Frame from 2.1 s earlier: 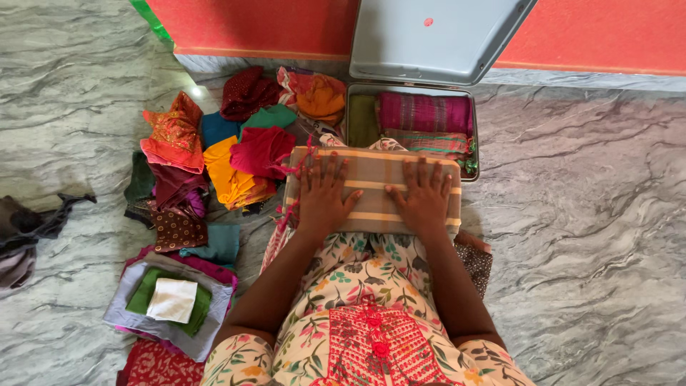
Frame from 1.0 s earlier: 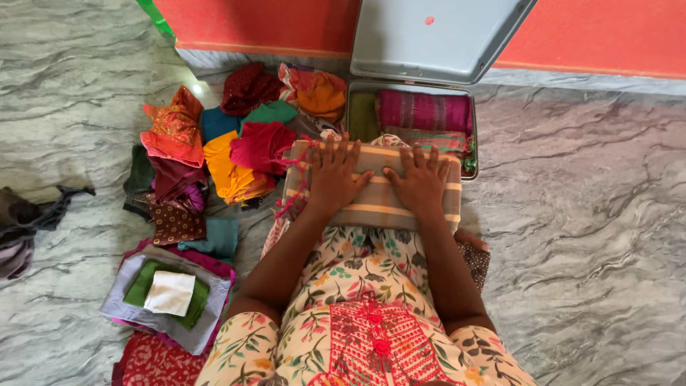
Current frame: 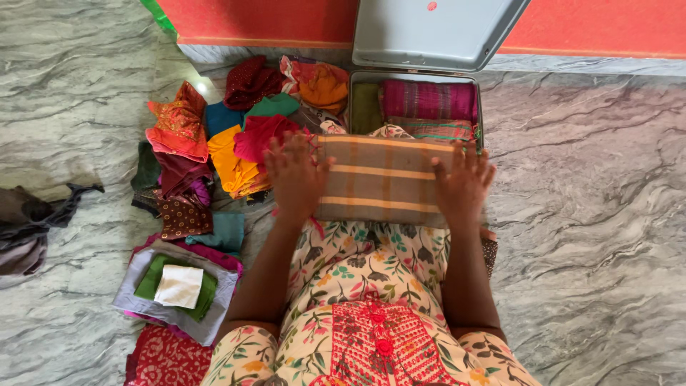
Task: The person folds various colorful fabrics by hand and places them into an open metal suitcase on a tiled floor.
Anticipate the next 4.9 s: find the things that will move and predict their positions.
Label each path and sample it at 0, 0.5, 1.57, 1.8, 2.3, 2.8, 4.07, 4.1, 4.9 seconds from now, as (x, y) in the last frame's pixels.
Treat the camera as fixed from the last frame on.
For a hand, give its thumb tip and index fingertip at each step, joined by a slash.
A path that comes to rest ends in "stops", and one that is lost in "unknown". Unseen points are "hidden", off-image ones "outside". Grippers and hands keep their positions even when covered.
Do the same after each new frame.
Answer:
folded brown striped cloth with pink tassels: (377, 180) (380, 183) (379, 175) (377, 177) (374, 173) (395, 201) (385, 200) (385, 201) (384, 192)
left hand: (330, 160)/(299, 134) (377, 188)/(367, 154) (362, 215)/(361, 175) (361, 213)/(367, 178) (350, 207)/(353, 178) (322, 198)/(326, 175) (375, 183)/(368, 155) (374, 184)/(366, 155) (359, 173)/(346, 145)
right hand: (431, 161)/(458, 140) (387, 178)/(406, 149) (391, 212)/(413, 173) (395, 216)/(398, 178) (432, 210)/(438, 183) (477, 202)/(494, 193) (398, 189)/(411, 163) (399, 189)/(413, 163) (425, 169)/(433, 150)

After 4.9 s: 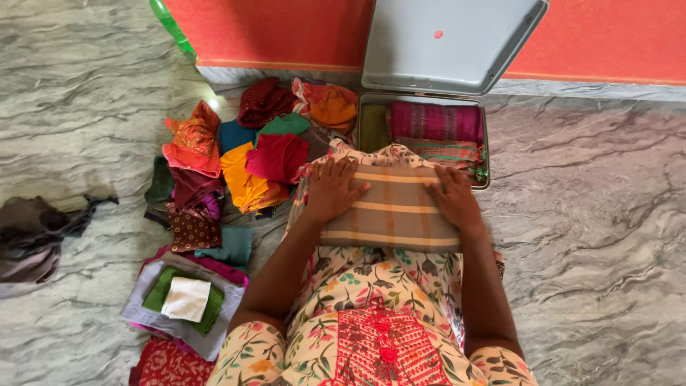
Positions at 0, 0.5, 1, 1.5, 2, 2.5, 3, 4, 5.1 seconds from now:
folded brown striped cloth with pink tassels: (390, 207) (389, 207) (387, 205) (395, 202) (386, 191) (386, 204) (386, 203) (388, 201) (386, 206)
left hand: (366, 188)/(354, 160) (359, 168)/(340, 156) (351, 183)/(341, 164) (342, 186)/(340, 157) (337, 212)/(348, 201) (345, 226)/(345, 211) (383, 196)/(387, 171) (355, 186)/(340, 156) (374, 189)/(379, 167)
right hand: (430, 186)/(438, 168) (436, 174)/(446, 175) (446, 181)/(449, 172) (474, 192)/(486, 174) (462, 230)/(456, 220) (480, 228)/(478, 222) (388, 198)/(397, 173) (439, 192)/(467, 171) (414, 192)/(434, 170)

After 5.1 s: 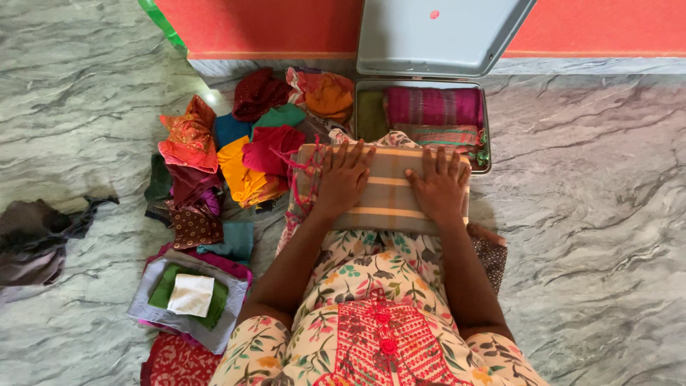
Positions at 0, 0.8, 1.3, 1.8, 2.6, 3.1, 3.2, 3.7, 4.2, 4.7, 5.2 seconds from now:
folded brown striped cloth with pink tassels: (381, 188) (378, 186) (378, 186) (373, 187) (374, 185) (404, 135) (412, 119) (395, 122) (382, 157) (365, 165) (361, 163)
left hand: (367, 171)/(372, 147) (373, 196)/(370, 166) (364, 220)/(354, 179) (358, 217)/(366, 190) (360, 218)/(355, 187) (385, 140)/(381, 113) (401, 132)/(397, 103) (369, 127)/(370, 136) (365, 155)/(369, 168) (354, 175)/(340, 162) (345, 182)/(340, 167)
right hand: (408, 172)/(428, 148) (380, 199)/(390, 170) (422, 201)/(443, 173) (371, 233)/(380, 194) (378, 206)/(368, 184) (414, 123)/(410, 102) (422, 105)/(419, 93) (395, 113)/(400, 106) (389, 147)/(392, 142) (371, 161)/(377, 156) (365, 172)/(380, 155)

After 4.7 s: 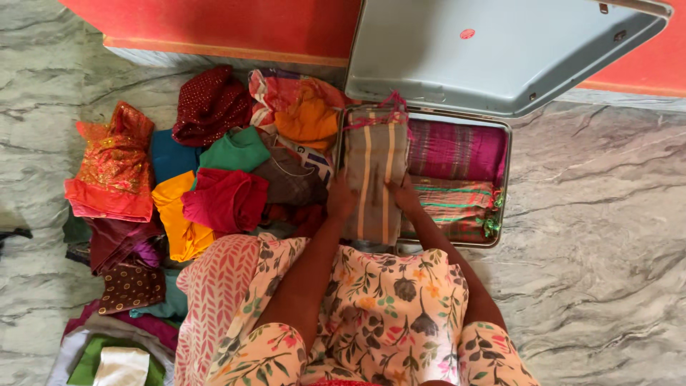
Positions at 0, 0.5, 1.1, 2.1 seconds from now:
left hand: (359, 185)/(342, 163) (346, 191)/(342, 170) (375, 237)/(372, 193) (375, 237)/(369, 194)
right hand: (383, 175)/(390, 164) (373, 184)/(393, 160) (373, 227)/(378, 189) (403, 213)/(432, 184)

